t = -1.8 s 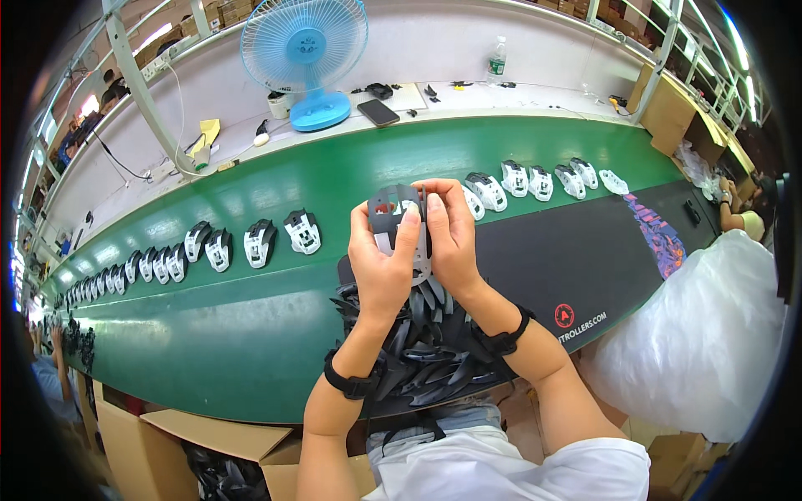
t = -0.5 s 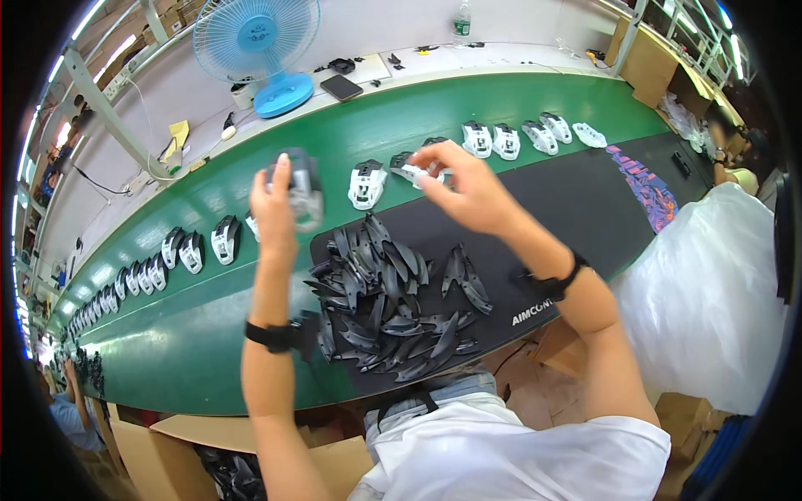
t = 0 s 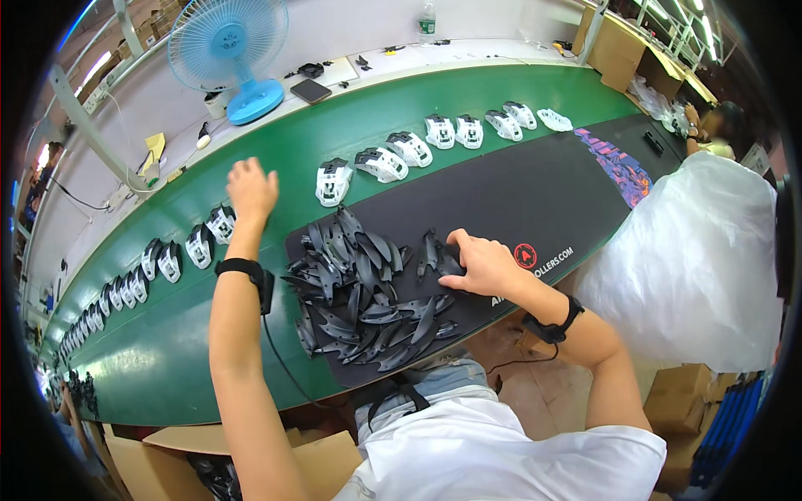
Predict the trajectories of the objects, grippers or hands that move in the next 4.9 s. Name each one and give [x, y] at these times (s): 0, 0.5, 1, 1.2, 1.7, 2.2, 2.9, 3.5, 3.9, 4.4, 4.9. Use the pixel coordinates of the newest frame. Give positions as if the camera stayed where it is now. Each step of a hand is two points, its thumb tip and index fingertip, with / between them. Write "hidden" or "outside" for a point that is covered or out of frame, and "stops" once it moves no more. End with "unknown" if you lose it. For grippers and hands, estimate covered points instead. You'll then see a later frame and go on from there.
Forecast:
black and white mouse shell: [251, 201] [233, 218] stops
black and white mouse shell: [332, 182] [321, 183] [342, 183] [308, 185] [266, 189] [306, 179] [284, 189] [286, 188] [280, 186] [251, 209] [238, 210]
black curved side panel: [450, 261] [448, 270] [426, 181] [363, 189] [351, 183] [379, 174] [352, 181] [374, 175] [301, 177] hidden hidden
left hand: [276, 173]/[254, 164] [335, 187]/[304, 168] [330, 169]/[336, 163] [335, 176]/[322, 173] [333, 180]/[308, 173] [344, 172]/[333, 168] [313, 166]/[320, 168] [334, 164]/[337, 165] [266, 160]/[276, 164] [245, 190]/[224, 192] [330, 171]/[305, 182]
right hand: [447, 279]/[456, 245] [468, 284]/[445, 276] [425, 155]/[396, 139] [369, 148]/[346, 146] [353, 151]/[332, 179] [373, 159]/[364, 158] [354, 144]/[346, 175] [366, 147]/[349, 160] [420, 188]/[409, 183] [405, 345]/[384, 309] [421, 273]/[412, 252]

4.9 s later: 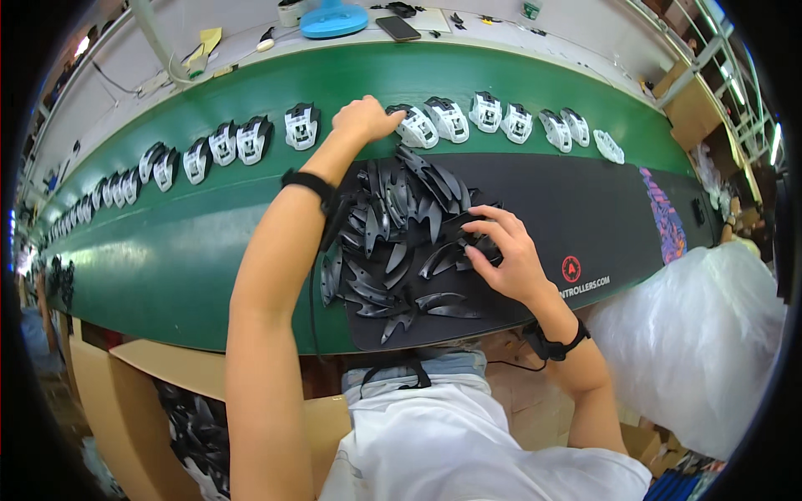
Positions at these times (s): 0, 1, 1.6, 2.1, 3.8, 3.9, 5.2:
black and white mouse shell: [414, 127] [389, 98] [449, 114] [436, 115] [345, 104] [332, 109] [311, 135]
black curved side panel: [482, 244] [519, 187] [469, 114] [462, 123] [359, 100] [346, 103] hidden
left hand: [399, 113]/[367, 116] [401, 97]/[363, 80] [463, 115]/[423, 94] [411, 90]/[414, 96] [346, 81]/[332, 87] [339, 87]/[324, 91] [391, 105]/[354, 112]
right hand: [470, 253]/[469, 228] [519, 147]/[500, 156] [483, 68]/[438, 73] [471, 68]/[417, 72] [457, 103]/[452, 94] [461, 120]/[458, 111] [492, 120]/[495, 91]

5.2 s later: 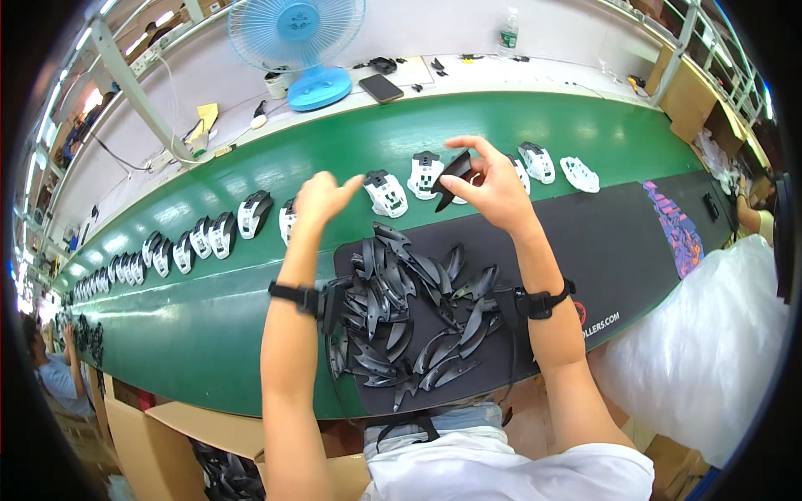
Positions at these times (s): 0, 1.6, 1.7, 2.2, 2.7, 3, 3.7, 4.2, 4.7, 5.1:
black and white mouse shell: [385, 193] [425, 224] [432, 224] [405, 215] [312, 202] [306, 205] stops
black and white mouse shell: [425, 174] [425, 174] [425, 174] [425, 174] [425, 174] [425, 174] [424, 152] [407, 188] [248, 226] [235, 214]
black curved side panel: [452, 179] [453, 225] [460, 221] [440, 210] [328, 196] hidden hidden hidden hidden hidden
black curved side panel: hidden hidden hidden hidden hidden hidden hidden [459, 192] [407, 187] [356, 233]
left hand: [359, 179]/[329, 190] [434, 216]/[415, 193] [446, 221]/[416, 199] [405, 189]/[394, 179] [328, 189]/[301, 179] [359, 169]/[336, 158] [434, 173]/[401, 142] [419, 210]/[396, 164] [344, 213]/[332, 166] [322, 189]/[310, 161]
right hand: [451, 183]/[451, 149] [445, 187]/[424, 194] [445, 200]/[440, 193] [441, 176]/[432, 181] [433, 275]/[439, 249] [430, 276]/[438, 252] [437, 277]/[440, 253] [454, 189]/[439, 152] [422, 169]/[445, 153] [360, 248]/[358, 200]

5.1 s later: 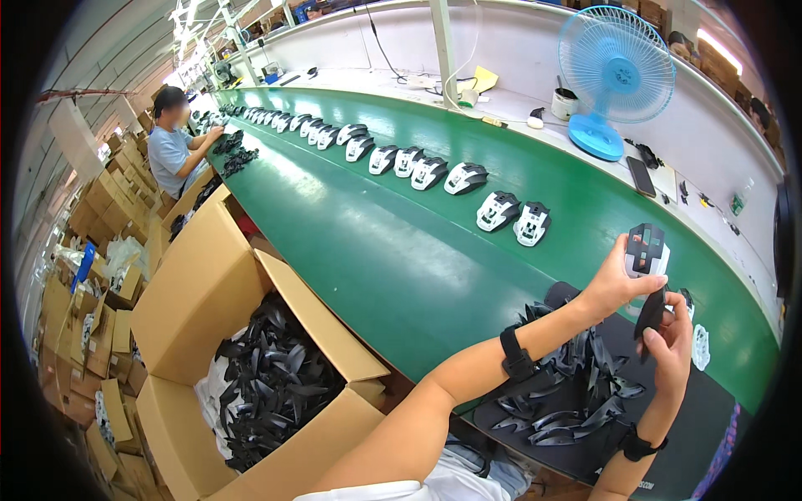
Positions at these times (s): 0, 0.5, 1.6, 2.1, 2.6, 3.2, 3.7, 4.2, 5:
black and white mouse shell: [645, 261] [659, 297] [674, 329] [662, 312] [530, 231] [507, 221] stops
black and white mouse shell: [628, 281] [628, 281] [628, 281] [628, 281] [628, 281] [628, 281] [628, 281] [628, 281] [612, 242]
black curved side panel: [650, 318] [671, 328] [684, 323] [673, 312] [552, 231] hidden hidden hidden hidden
black curved side panel: hidden hidden hidden hidden hidden [596, 311] [639, 302] [649, 295] [675, 282]
left hand: [662, 278]/[650, 242] [674, 308]/[659, 279] [677, 340]/[666, 309] [655, 273]/[653, 287] [545, 227]/[529, 203] [593, 290]/[602, 262] [584, 287]/[580, 262] [569, 289]/[575, 264] [624, 271]/[605, 257]
right hand: [650, 331]/[663, 298] [683, 313]/[679, 300] [688, 315]/[673, 309] [685, 303]/[670, 284] [599, 339]/[601, 317] [589, 333]/[591, 308] [637, 305]/[644, 295] [654, 302]/[657, 285] [679, 302]/[687, 270]

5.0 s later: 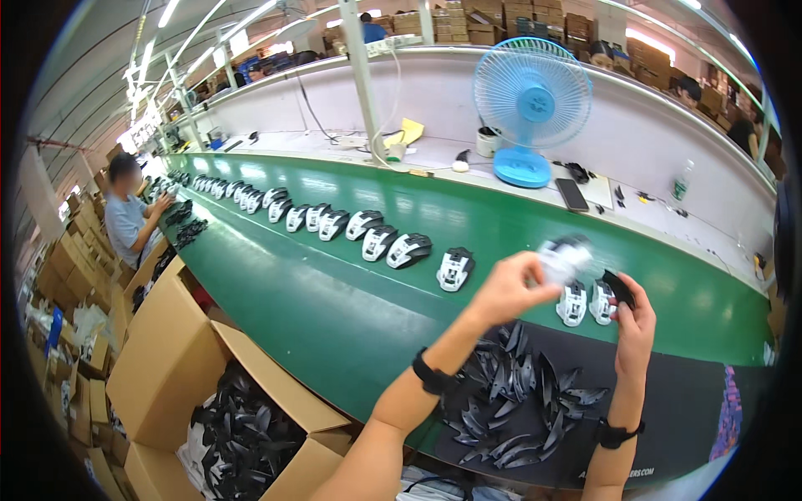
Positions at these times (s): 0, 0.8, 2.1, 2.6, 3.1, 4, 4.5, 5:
black and white mouse shell: [563, 261] [588, 298] [622, 325] [620, 331] [625, 338] [620, 332] [613, 337] [506, 278]
black curved side panel: [619, 289] [625, 314] [641, 324] [638, 330] [642, 335] [639, 332] [630, 339] [519, 274]
left hand: [560, 293]/[540, 284] [585, 279]/[591, 285] [624, 342]/[608, 307] [615, 329]/[608, 312] [625, 334]/[615, 314] [606, 313]/[614, 308] [601, 313]/[605, 312] [521, 272]/[507, 264]
right hand: [626, 307]/[630, 275] [643, 305]/[625, 291] [641, 318]/[630, 304] [649, 324]/[637, 307] [656, 307]/[640, 310] [652, 332]/[641, 317] [655, 321]/[634, 317] [578, 371]/[588, 340]

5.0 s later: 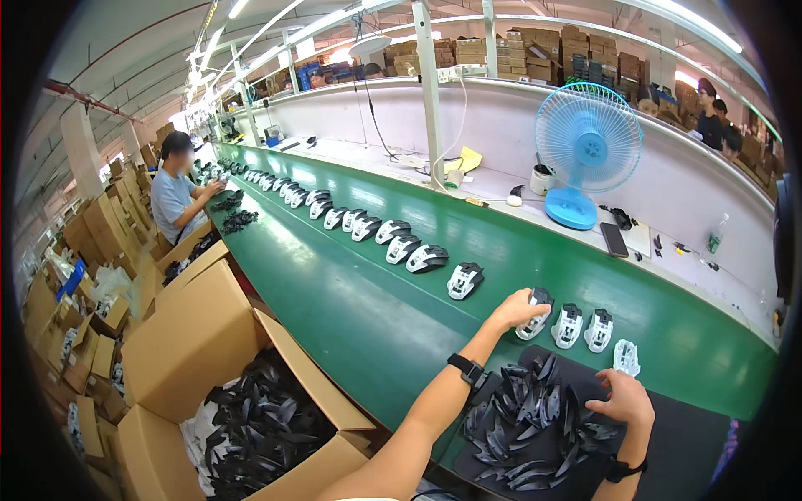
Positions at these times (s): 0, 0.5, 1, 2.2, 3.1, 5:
black and white mouse shell: [599, 329] [599, 329] [599, 329] [599, 329] [599, 329] [658, 368]
black curved side panel: hidden hidden hidden [628, 381] [675, 365] [670, 368]
left hand: [549, 309]/[537, 300] [538, 304]/[522, 287] [546, 308]/[533, 296] [618, 398]/[619, 384] [622, 395]/[616, 387] [659, 362]/[649, 349]
right hand: [589, 407]/[603, 379] [585, 410]/[590, 389] [596, 415]/[597, 399] [634, 374]/[639, 359] [703, 347]/[697, 338] [682, 358]/[672, 349]

